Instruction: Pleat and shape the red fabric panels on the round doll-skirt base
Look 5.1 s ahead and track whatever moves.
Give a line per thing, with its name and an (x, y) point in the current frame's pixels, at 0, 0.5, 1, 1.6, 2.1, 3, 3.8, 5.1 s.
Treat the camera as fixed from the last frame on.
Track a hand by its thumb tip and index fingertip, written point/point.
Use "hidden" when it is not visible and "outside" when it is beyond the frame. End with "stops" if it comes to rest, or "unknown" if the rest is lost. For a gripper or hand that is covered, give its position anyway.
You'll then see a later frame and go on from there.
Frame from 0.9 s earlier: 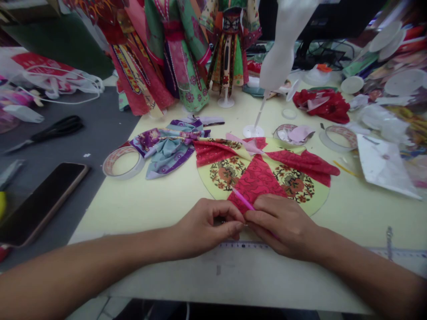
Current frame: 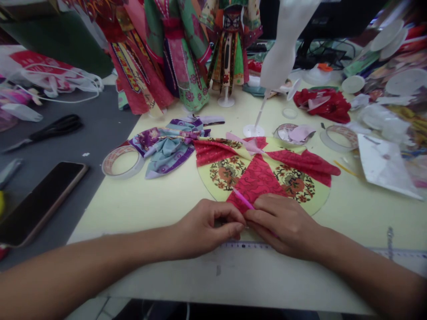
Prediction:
pink pen: (254, 209) (255, 207) (258, 207) (257, 212) (255, 213) (253, 224) (254, 219) (253, 218)
left hand: (244, 227)/(243, 229) (242, 222)/(244, 226) (245, 220)/(247, 224) (248, 230)/(250, 227) (246, 230)/(243, 234) (242, 246)/(241, 247) (245, 237)/(243, 240) (241, 238)/(241, 242)
right hand: (253, 221)/(247, 221) (255, 221)/(248, 220) (255, 225)/(248, 218) (256, 226)/(249, 226) (255, 227)/(248, 228) (256, 242)/(253, 244) (255, 233)/(252, 236) (255, 232)/(251, 233)

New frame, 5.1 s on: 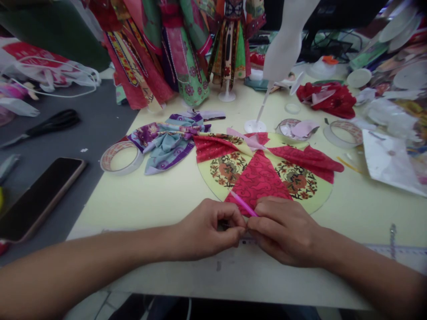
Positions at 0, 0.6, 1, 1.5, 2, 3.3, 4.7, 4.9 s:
pink pen: (254, 214) (253, 222) (252, 222) (254, 218) (254, 219) (250, 222) (260, 205) (260, 205)
left hand: (242, 235)/(241, 238) (237, 240)/(236, 245) (238, 242)/(235, 245) (247, 240)/(242, 242) (239, 235)/(239, 242) (231, 242)/(234, 250) (247, 215)/(247, 216) (248, 215)/(246, 216)
right hand: (256, 229)/(252, 229) (257, 239)/(253, 240) (257, 243)/(253, 243) (259, 236)/(250, 235) (258, 237)/(254, 239) (260, 245)/(259, 247) (260, 220)/(255, 222) (259, 218)/(255, 220)

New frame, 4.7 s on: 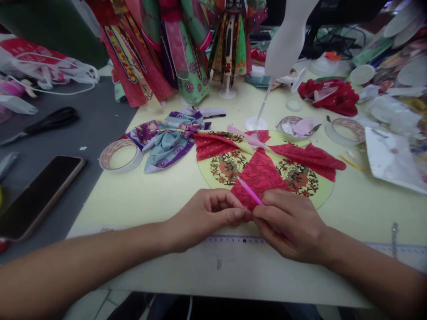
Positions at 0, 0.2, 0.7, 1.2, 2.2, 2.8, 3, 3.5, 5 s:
pink pen: (261, 204) (261, 204) (262, 203) (267, 202) (267, 201) (268, 203) (269, 203) (280, 189) (265, 194)
left hand: (248, 213)/(247, 215) (248, 213)/(247, 215) (247, 213)/(247, 215) (242, 204)/(244, 209) (241, 203)/(243, 210) (239, 202)/(242, 206) (241, 201)/(243, 208) (239, 222)/(245, 225) (239, 242)/(239, 238)
right hand: (260, 218)/(256, 220) (260, 217)/(255, 219) (260, 216)/(253, 215) (261, 215)/(253, 208) (262, 213)/(252, 206) (264, 215)/(253, 209) (265, 214)/(255, 210) (274, 197)/(269, 194) (265, 200)/(261, 204)

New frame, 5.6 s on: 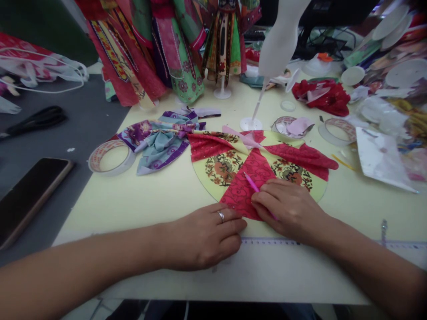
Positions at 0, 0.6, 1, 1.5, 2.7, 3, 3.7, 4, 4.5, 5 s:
right hand: (260, 201)/(258, 205) (261, 200)/(258, 204) (261, 200)/(258, 203) (260, 198)/(257, 198) stops

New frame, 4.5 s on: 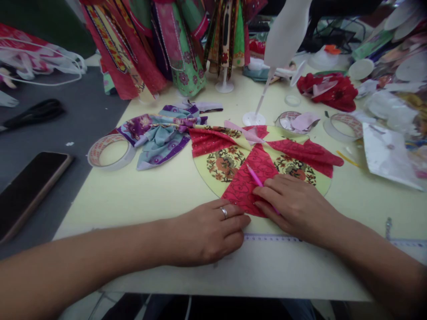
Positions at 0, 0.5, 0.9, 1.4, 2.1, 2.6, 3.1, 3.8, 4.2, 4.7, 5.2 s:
left hand: (238, 244)/(238, 238) (238, 242)/(238, 237) (237, 242)/(239, 237) (236, 234)/(239, 230) (238, 234)/(240, 230) (238, 234)/(241, 229) (238, 235)/(241, 230) (250, 239)/(248, 230) (259, 230)/(247, 220) (258, 230)/(248, 219) (261, 236)/(252, 217)
right hand: (259, 199)/(256, 194) (260, 200)/(257, 195) (261, 199)/(257, 195) (262, 196)/(259, 196) (269, 194)/(268, 200) (268, 191)/(268, 197) (263, 193)/(263, 193) (264, 193)/(263, 193) (268, 192)/(269, 198) stops

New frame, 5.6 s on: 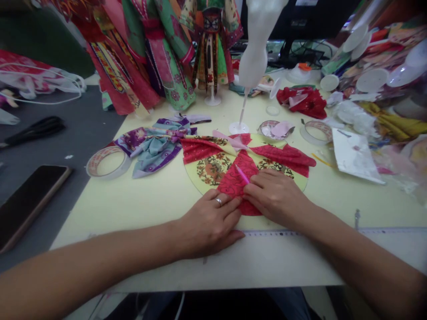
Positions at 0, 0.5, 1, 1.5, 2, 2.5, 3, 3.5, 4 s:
pink pen: (250, 184) (249, 184) (253, 183) (251, 185) (252, 186) (258, 179) (255, 183) (259, 178) (281, 164)
left hand: (245, 233)/(240, 215) (247, 238)/(240, 213) (244, 236)/(240, 215) (244, 237)/(241, 216) (245, 238)/(245, 212) (241, 207)/(242, 198) (241, 200)/(240, 196) (237, 196)/(238, 198) (232, 184)/(234, 181)
right hand: (250, 191)/(253, 196) (249, 190)/(252, 195) (247, 192)/(251, 192) (246, 192)/(251, 194) (247, 192)/(251, 194) (249, 188)/(252, 191) (244, 193)/(247, 195) (249, 189)/(248, 188) (277, 175)/(264, 158)

